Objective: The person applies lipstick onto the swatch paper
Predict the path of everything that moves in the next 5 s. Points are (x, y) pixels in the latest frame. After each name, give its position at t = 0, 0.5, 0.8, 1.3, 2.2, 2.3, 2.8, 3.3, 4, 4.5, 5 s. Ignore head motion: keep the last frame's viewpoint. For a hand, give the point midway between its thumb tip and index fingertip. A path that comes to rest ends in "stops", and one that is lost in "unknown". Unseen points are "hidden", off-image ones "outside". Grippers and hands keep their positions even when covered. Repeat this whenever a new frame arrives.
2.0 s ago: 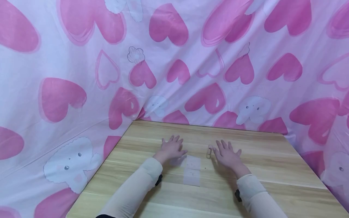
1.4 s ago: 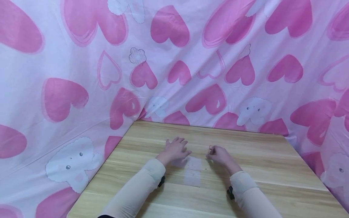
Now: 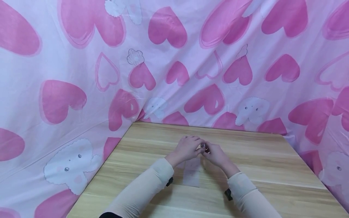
left hand: (206, 147) (205, 147) (204, 147) (204, 147) (204, 141) (203, 139) (200, 143) (201, 144) (201, 144) stops

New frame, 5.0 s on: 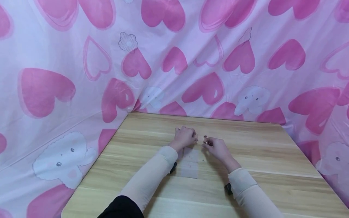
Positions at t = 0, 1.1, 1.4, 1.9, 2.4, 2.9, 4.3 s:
left hand: (197, 138) (195, 138) (196, 137) (200, 136) (208, 131) (206, 131) (205, 133)
right hand: (205, 146) (205, 146) (205, 145) (204, 142) (202, 137) (201, 137) (200, 140)

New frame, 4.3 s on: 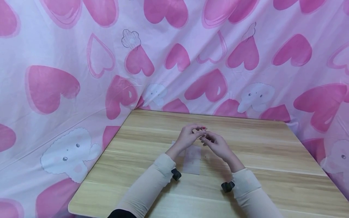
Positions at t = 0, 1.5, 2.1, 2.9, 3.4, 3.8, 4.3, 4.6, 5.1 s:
left hand: (207, 130) (206, 129) (206, 131) (204, 132) (187, 138) (178, 146) (177, 148) stops

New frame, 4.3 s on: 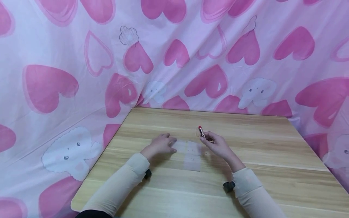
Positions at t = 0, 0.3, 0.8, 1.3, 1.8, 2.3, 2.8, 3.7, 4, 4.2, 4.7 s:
red lipstick in metallic tube: (202, 132) (201, 132) (198, 133) (191, 136) (186, 140) (185, 140) stops
right hand: (201, 138) (201, 139) (199, 140) (193, 141) (188, 142) (187, 143) (187, 142) (186, 142) stops

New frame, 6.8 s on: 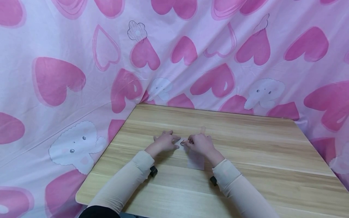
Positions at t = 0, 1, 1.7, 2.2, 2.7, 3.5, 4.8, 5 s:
red lipstick in metallic tube: (187, 142) (187, 142) (187, 142) (188, 142) (196, 142) (207, 142) (205, 140) (204, 140)
right hand: (186, 145) (186, 145) (186, 145) (187, 145) (197, 144) (209, 144) (205, 143) (205, 142)

